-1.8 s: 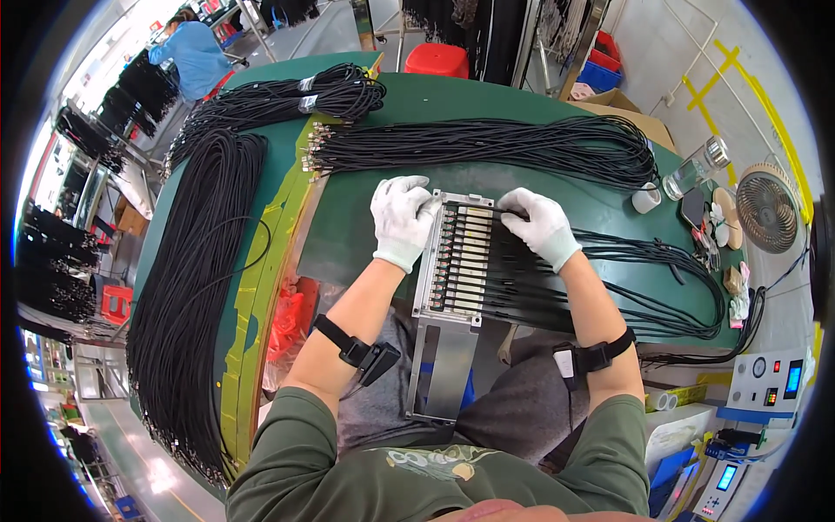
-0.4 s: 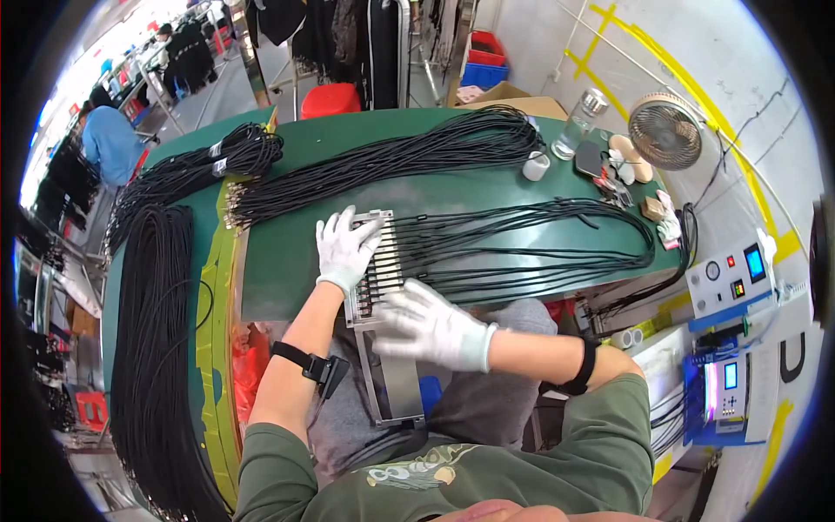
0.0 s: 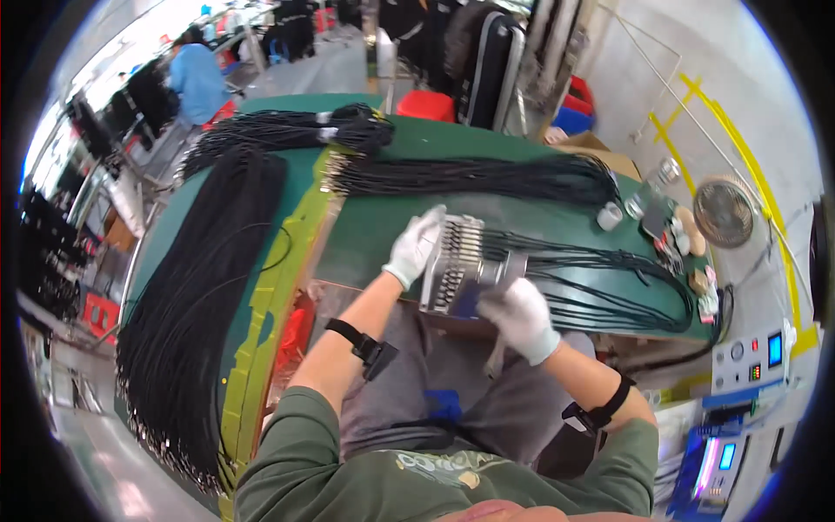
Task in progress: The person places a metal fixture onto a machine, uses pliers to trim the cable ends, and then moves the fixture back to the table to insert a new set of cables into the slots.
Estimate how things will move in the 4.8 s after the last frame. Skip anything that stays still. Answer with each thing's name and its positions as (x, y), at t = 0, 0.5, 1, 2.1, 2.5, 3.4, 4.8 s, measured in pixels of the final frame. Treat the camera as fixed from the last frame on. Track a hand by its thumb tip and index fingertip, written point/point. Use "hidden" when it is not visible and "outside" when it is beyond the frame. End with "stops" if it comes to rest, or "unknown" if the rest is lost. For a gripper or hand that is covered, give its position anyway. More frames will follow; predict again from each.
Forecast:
hinged metal cable fixture: (457, 268) (463, 263) (450, 271) (441, 271) (441, 270) (439, 273) (434, 257)
left hand: (436, 225)/(443, 214) (443, 240)/(444, 215) (440, 248)/(437, 223) (435, 253)/(428, 226) (434, 253)/(429, 227) (427, 255)/(427, 226) (430, 234)/(436, 211)
right hand: (478, 309)/(470, 284) (560, 238)/(568, 221) (644, 214)/(670, 211) (645, 226)/(669, 218) (645, 227)/(670, 220) (645, 228)/(668, 216) (683, 456)/(684, 458)

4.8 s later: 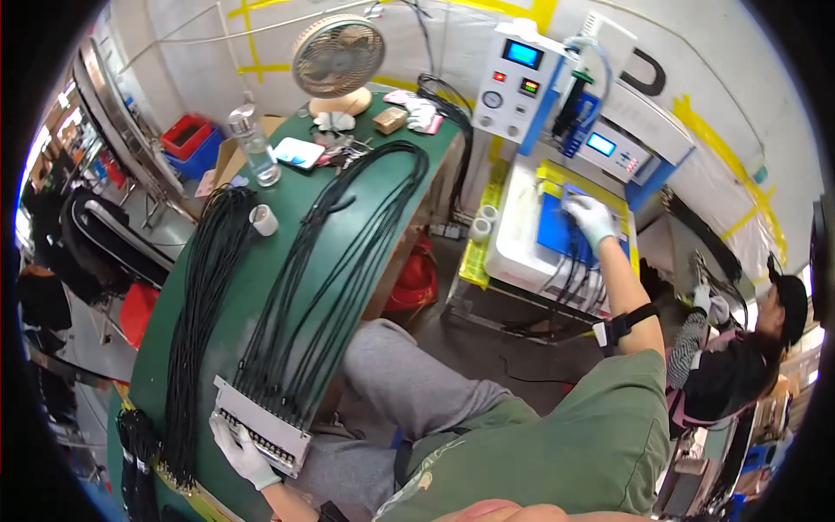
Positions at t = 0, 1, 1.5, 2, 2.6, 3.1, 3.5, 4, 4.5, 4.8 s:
hinged metal cable fixture: (262, 425) (260, 427) (248, 417) (250, 418) (788, 132) (610, 235) (591, 238) (596, 241) (600, 213) (600, 213)
hinged metal cable fixture: hidden (526, 246) (302, 425) (313, 420) (268, 383) (264, 390) stops
small bunch of black cables: (326, 281) (326, 281) (340, 245) (331, 255) (589, 337) (586, 297) (573, 302) (571, 321) (586, 300) (586, 300)
small bunch of black cables: (568, 287) (542, 309) (374, 408) (382, 410) (355, 392) (366, 393) (375, 391) (360, 397) (370, 392) (379, 394)
left hand: (240, 424)/(220, 410) (356, 405)/(322, 375) (320, 452)/(305, 433) (327, 454)/(307, 435) (261, 415)/(250, 397) (252, 420)/(247, 404) (248, 425)/(243, 407) (256, 426)/(248, 408) (251, 421)/(246, 405) (246, 422)/(243, 409)
right hand: (575, 209)/(577, 204) (570, 219)/(565, 211) (241, 392)/(226, 370) (236, 416)/(234, 386) (752, 151)/(729, 143) (641, 233)/(637, 245) (617, 237)/(618, 241) (617, 238)/(628, 246) (632, 303)/(636, 284) (627, 312)/(634, 296)

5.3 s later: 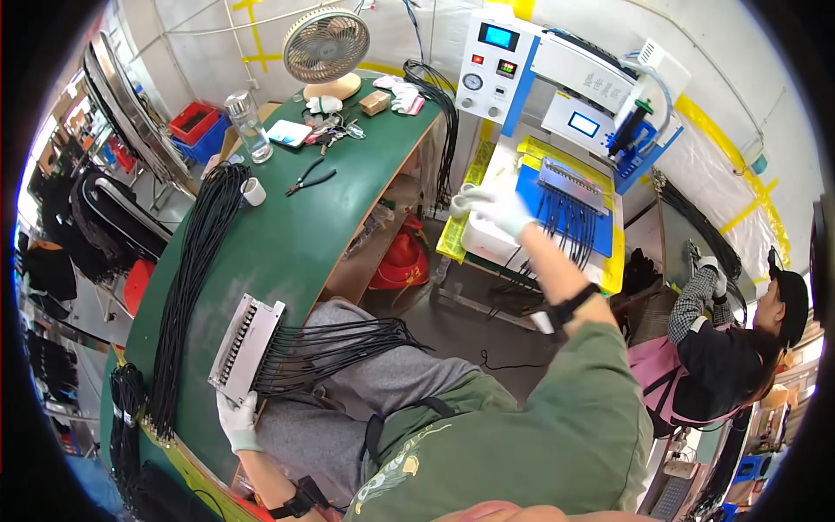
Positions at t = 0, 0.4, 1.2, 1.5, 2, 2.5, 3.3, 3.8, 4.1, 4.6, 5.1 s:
hinged metal cable fixture: (247, 347) (250, 345) (242, 366) (243, 373) (250, 363) (248, 361) (253, 373) (248, 382) stops
small bunch of black cables: (339, 350) (327, 350) (331, 361) (331, 361) (288, 367) (267, 357) (250, 391) (253, 410) (203, 458) (146, 406) hidden
left hand: (249, 392)/(230, 380) (255, 395)/(229, 382) (181, 475)/(175, 451) (224, 455)/(198, 448) (258, 412)/(218, 388) (258, 414)/(218, 389) (273, 410)/(234, 390) (291, 401)/(245, 372) (274, 400)/(285, 367) (144, 420)/(155, 402) (238, 434)/(229, 434)
right hand: (466, 208)/(460, 199) (271, 301)/(287, 305) (277, 389)/(273, 377) (330, 334)/(333, 320) (292, 394)/(279, 390) (264, 380)/(272, 390) (308, 384)/(315, 395) (334, 385)/(335, 391) (330, 407)/(330, 403) (267, 194)/(249, 188) (286, 366)/(247, 362)

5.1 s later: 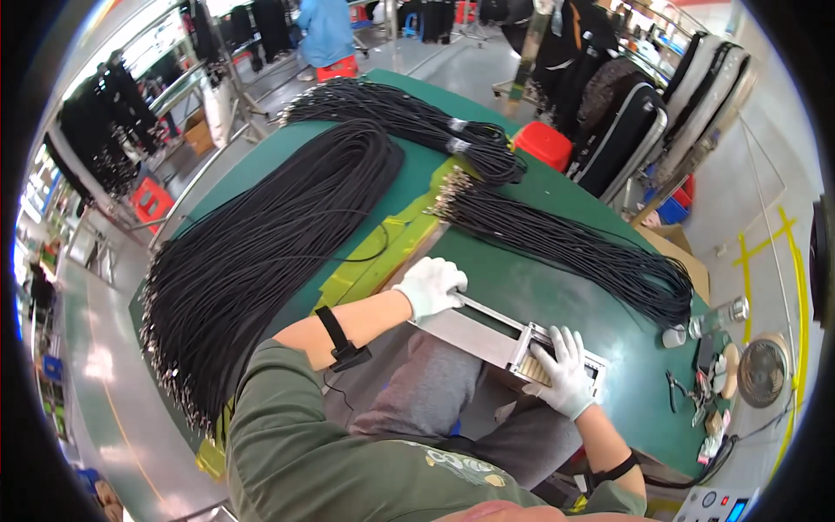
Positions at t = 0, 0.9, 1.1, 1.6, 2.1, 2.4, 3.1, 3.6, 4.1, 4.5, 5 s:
hinged metal cable fixture: (528, 350) (512, 322) (512, 326) (513, 324) (510, 324) (511, 324) (510, 325) (510, 322) (506, 321) (519, 324) (519, 324)
small bunch of black cables: hidden hidden hidden hidden hidden (359, 141) (358, 137) (368, 143) (296, 196) (323, 316) (277, 368)
left hand: (460, 307)/(457, 291) (369, 154)/(360, 155) (389, 145)/(371, 142) (352, 135)/(354, 133) (383, 143)/(370, 137) (368, 140)/(369, 137) (367, 135)/(369, 137) (383, 148)/(373, 150) (299, 118)/(311, 127) (379, 364)/(369, 341) (281, 323)/(285, 318)
right hand: (534, 383)/(544, 342) (530, 343)/(552, 306) (531, 344)/(554, 308) (532, 342)/(554, 308) (544, 332)/(560, 311) (551, 330)/(565, 312) (551, 327)/(564, 312) (552, 325)/(562, 311) (568, 317)/(576, 304) (371, 351)/(357, 341) (283, 433)/(285, 414)

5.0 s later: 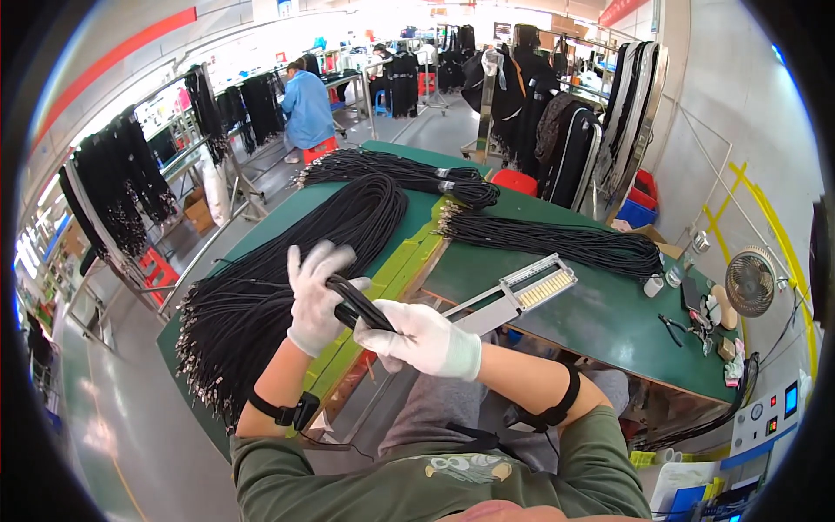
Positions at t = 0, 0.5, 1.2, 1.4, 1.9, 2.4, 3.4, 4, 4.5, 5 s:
hinged metal cable fixture: (515, 295) (515, 295) (515, 295) (515, 295) (515, 295) (515, 295) (514, 298) (525, 309) stops
small bunch of black cables: (355, 303) (400, 276) (588, 313) (616, 339) (619, 330) (609, 328) (622, 331) (623, 319) (621, 312) (621, 310)
left hand: (347, 290)/(355, 276) (177, 271)/(176, 264) (440, 248)/(451, 247) (512, 288)/(518, 287) (540, 306)/(547, 298) (416, 262)/(419, 258) (478, 302)/(473, 288) (499, 311)/(492, 287) (522, 290)/(522, 264) (511, 303)/(518, 277)
right hand: (372, 323)/(368, 324) (575, 251)/(560, 263) (685, 348)/(683, 351) (703, 362)/(711, 361) (567, 326)/(569, 302) (575, 322)/(574, 304) (570, 317)/(571, 301) (564, 320)/(571, 304) (569, 303)/(577, 288) (560, 317)/(561, 306)

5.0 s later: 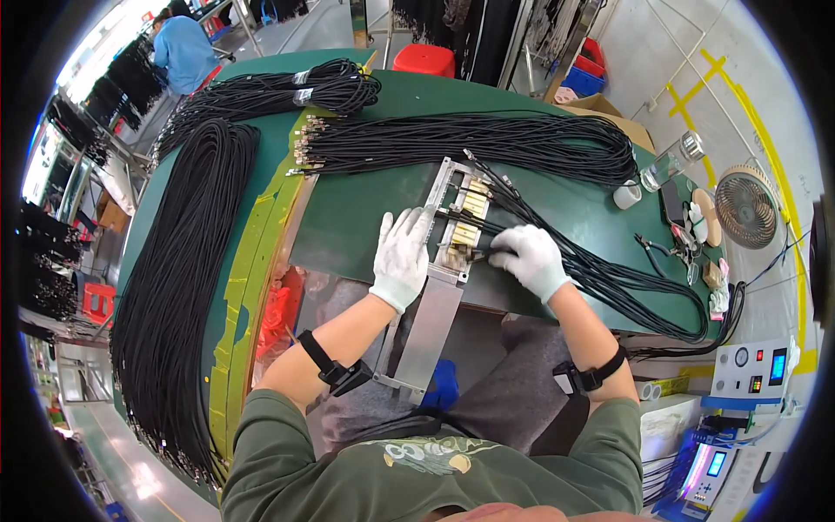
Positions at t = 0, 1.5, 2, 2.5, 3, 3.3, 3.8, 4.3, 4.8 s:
small bunch of black cables: (594, 271) (584, 255) stops
left hand: (425, 245)/(429, 205) (425, 240)/(424, 231) (460, 283)/(465, 262) (450, 265)/(440, 259) (448, 267)/(441, 264) (447, 268)/(441, 266) (445, 262)/(443, 261) (418, 239)/(417, 234) (411, 236)/(412, 228)
right hand: (500, 252)/(501, 235) (490, 270)/(492, 269) (489, 251)/(496, 246) (465, 272)/(469, 257) (459, 271)/(460, 259) (462, 278)/(462, 266) (463, 273)/(462, 262) (484, 264)/(487, 259) (487, 272)/(491, 267)

